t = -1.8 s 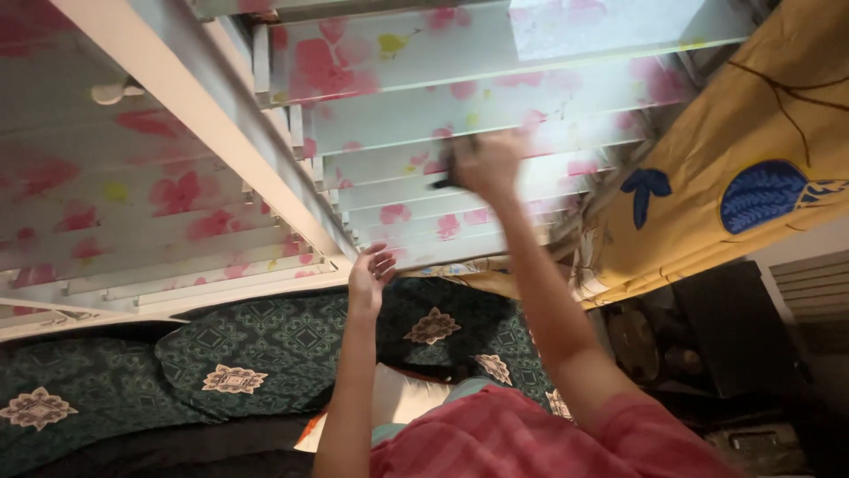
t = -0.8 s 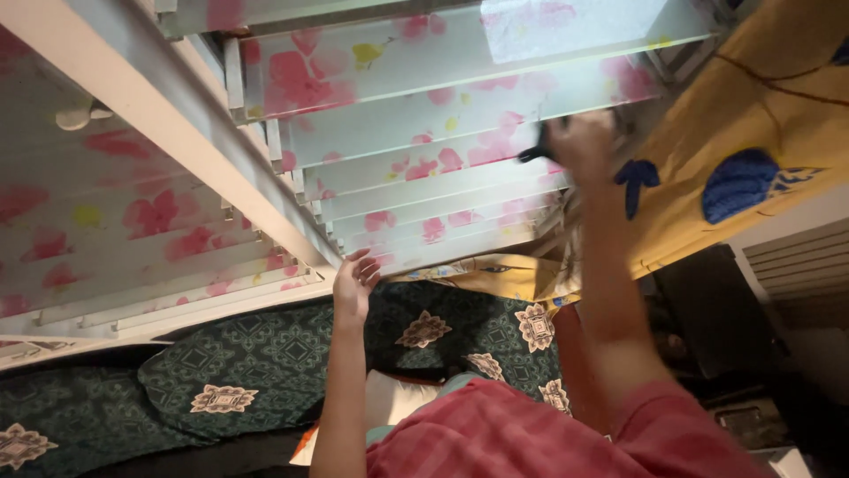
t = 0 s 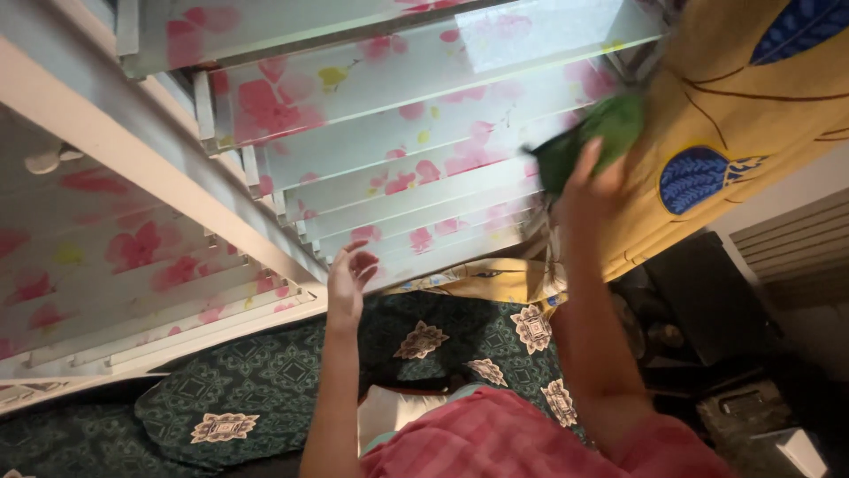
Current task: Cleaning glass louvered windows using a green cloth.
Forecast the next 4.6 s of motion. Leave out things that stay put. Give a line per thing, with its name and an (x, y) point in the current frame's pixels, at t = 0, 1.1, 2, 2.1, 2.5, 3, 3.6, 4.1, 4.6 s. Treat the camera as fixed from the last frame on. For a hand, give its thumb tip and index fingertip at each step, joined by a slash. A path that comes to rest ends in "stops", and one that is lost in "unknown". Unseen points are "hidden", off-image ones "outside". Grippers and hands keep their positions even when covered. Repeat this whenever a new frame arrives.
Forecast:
green cloth: (584, 143) (592, 64) (398, 126) (485, 106) (665, 56) (281, 82) outside (281, 88) (631, 17)
left hand: (353, 252)/(364, 243) (349, 248)/(358, 234) (335, 255)/(345, 242) (336, 250)/(346, 237) (323, 208)/(334, 195) (309, 205)/(319, 188) (302, 227)/(310, 209) (303, 233)/(312, 216) (299, 210)/(309, 190)
right hand: (584, 139)/(596, 128) (542, 74)/(550, 44) (367, 155)/(370, 119) (448, 126)/(454, 99) (649, 84)/(664, 60) (255, 118)/(252, 72) outside (262, 128)/(258, 88) (624, 26)/outside

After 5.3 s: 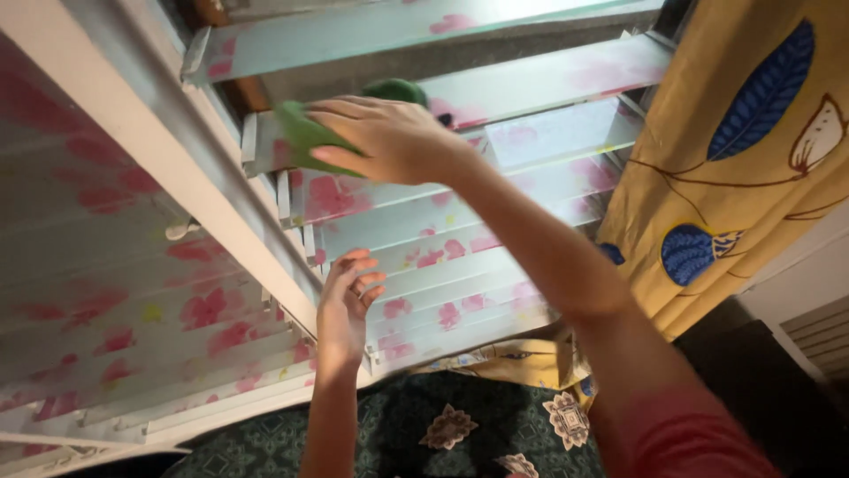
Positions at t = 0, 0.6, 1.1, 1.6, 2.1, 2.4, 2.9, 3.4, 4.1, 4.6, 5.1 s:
green cloth: (348, 122) (607, 65) (294, 122) (585, 71) outside (283, 50) outside (484, 3) outside outside outside
left hand: (350, 270)/(361, 252) (338, 256)/(350, 238) (324, 262)/(338, 242) (319, 231)/(337, 212) (277, 153)/(290, 115) (298, 149)/(308, 115) (279, 144)/(271, 102) (291, 112)/(276, 73) outside outside outside
right hand: (324, 151)/(320, 111) (550, 63)/(559, 44) (262, 168)/(263, 112) (538, 104)/(558, 52) outside/(488, 1) (243, 65)/(248, 40) outside (444, 7)/(458, 11) outside outside outside

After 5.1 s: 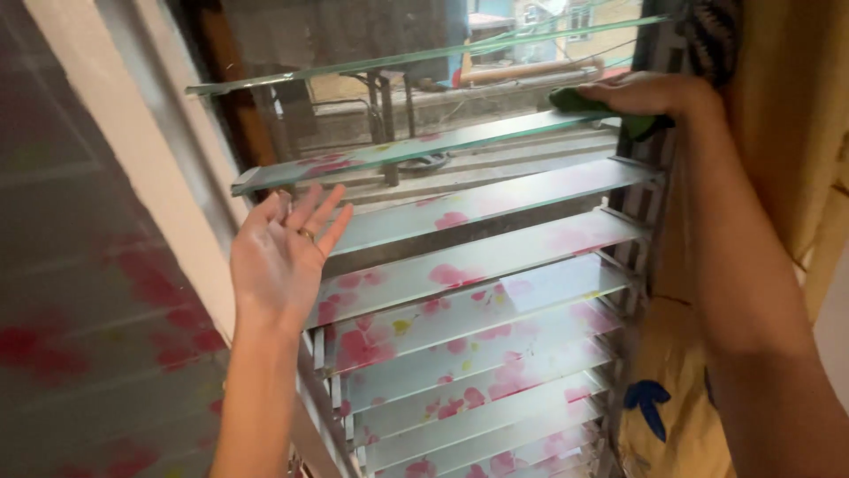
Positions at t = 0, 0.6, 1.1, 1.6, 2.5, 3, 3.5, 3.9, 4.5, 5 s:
green cloth: (610, 109) (560, 23) (331, 83) (598, 12) outside (501, 82) (661, 161) (587, 455) outside outside
floral glass louver slats: (464, 372) (464, 372) (464, 372) (464, 372) (464, 372) (464, 372) (464, 372) (464, 372) (464, 372) (418, 425)
yellow curtain with blue leaves: (803, 226) (803, 226) (803, 226) (803, 226) (803, 226) (803, 226) (803, 226) (803, 226) (713, 380) (735, 406)
left hand: (275, 196)/(292, 199) (252, 140)/(275, 139) (249, 101)/(266, 91) (300, 102)/(318, 97) (195, 1)/(248, 3) (180, 75)/(232, 55) (346, 283)/(388, 261) (467, 428)/(500, 424) outside outside
right hand: (576, 93)/(576, 90) (547, 19)/outside (276, 52)/(268, 45) outside outside unknown

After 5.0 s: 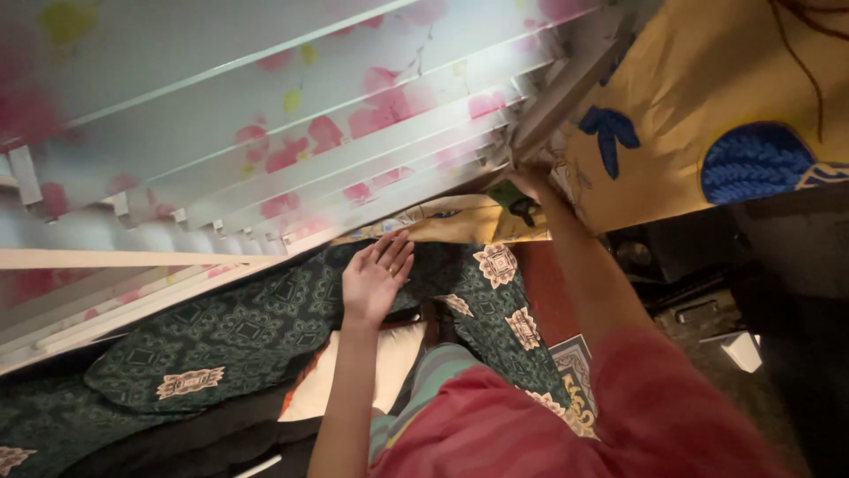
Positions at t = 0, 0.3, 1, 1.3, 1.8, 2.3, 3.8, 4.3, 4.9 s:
green cloth: (515, 199) (532, 200) (524, 146) (587, 98) (644, 111) (505, 137) outside hidden hidden
floral glass louver slats: (312, 113) (318, 113) (327, 103) (345, 92) (321, 62) stops
yellow curtain with blue leaves: (730, 100) (753, 102) (785, 79) outside outside outside stops
left hand: (370, 247)/(392, 233) (375, 250)/(396, 237) (403, 230)/(425, 220) (410, 225)/(433, 214) (429, 216)/(452, 205) (382, 214)/(405, 200) (187, 215)/(219, 177) (124, 205)/(165, 155) outside
right hand: (502, 169)/(504, 164) (522, 169)/(517, 175) (535, 107)/(535, 96) (581, 83)/(560, 83) (670, 68)/(630, 67) (554, 95)/(519, 86) outside unknown

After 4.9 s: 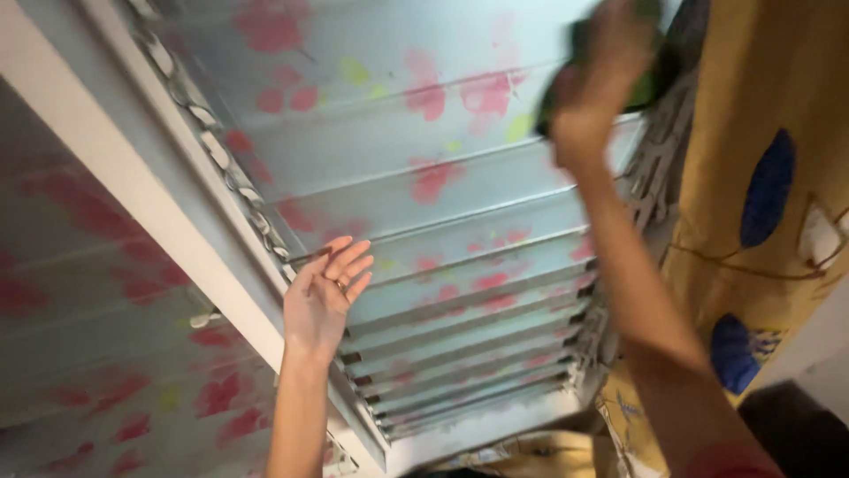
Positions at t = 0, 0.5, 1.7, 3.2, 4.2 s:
green cloth: (610, 64) (280, 65) outside outside (341, 215)
left hand: (321, 259)/(346, 242) (294, 223)/(318, 205) (255, 10)/outside outside (331, 248)/(298, 207)
right hand: (571, 69)/(605, 14) (268, 120)/(211, 71) outside outside (356, 260)/(319, 235)

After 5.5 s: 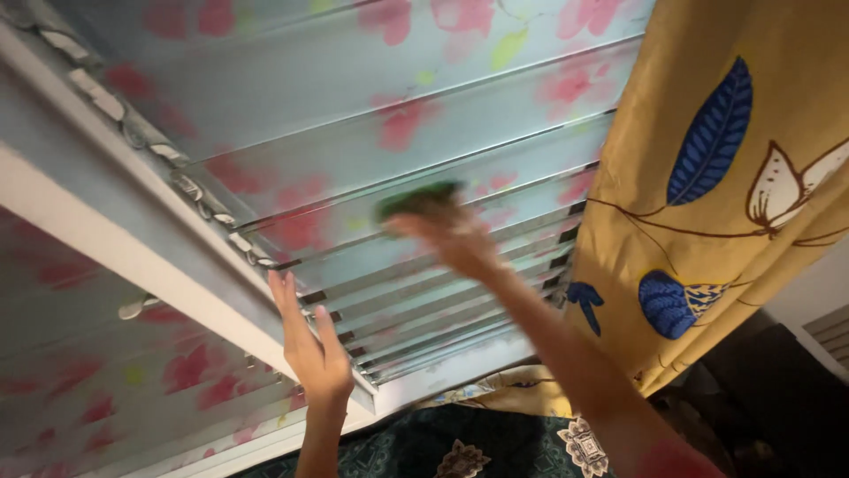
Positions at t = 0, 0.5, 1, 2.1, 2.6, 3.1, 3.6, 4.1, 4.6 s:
green cloth: (419, 202) (561, 221) (325, 266) (370, 289) (540, 252) (514, 257) (376, 316) (448, 310) (440, 355)
left hand: (318, 308)/(289, 273) (324, 326)/(280, 297) (313, 347)/(284, 322) (340, 364)/(319, 338) (341, 380)/(324, 357) (343, 380)/(335, 358) (351, 382)/(345, 362) (429, 344)/(414, 320) (427, 347)/(421, 330)
right hand: (423, 230)/(396, 222) (571, 234)/(578, 206) (341, 289)/(305, 280) (371, 312)/(349, 304) (515, 262)/(520, 259) (500, 263)/(534, 261) (388, 336)/(375, 335) (458, 322)/(443, 320) (464, 338)/(455, 327)

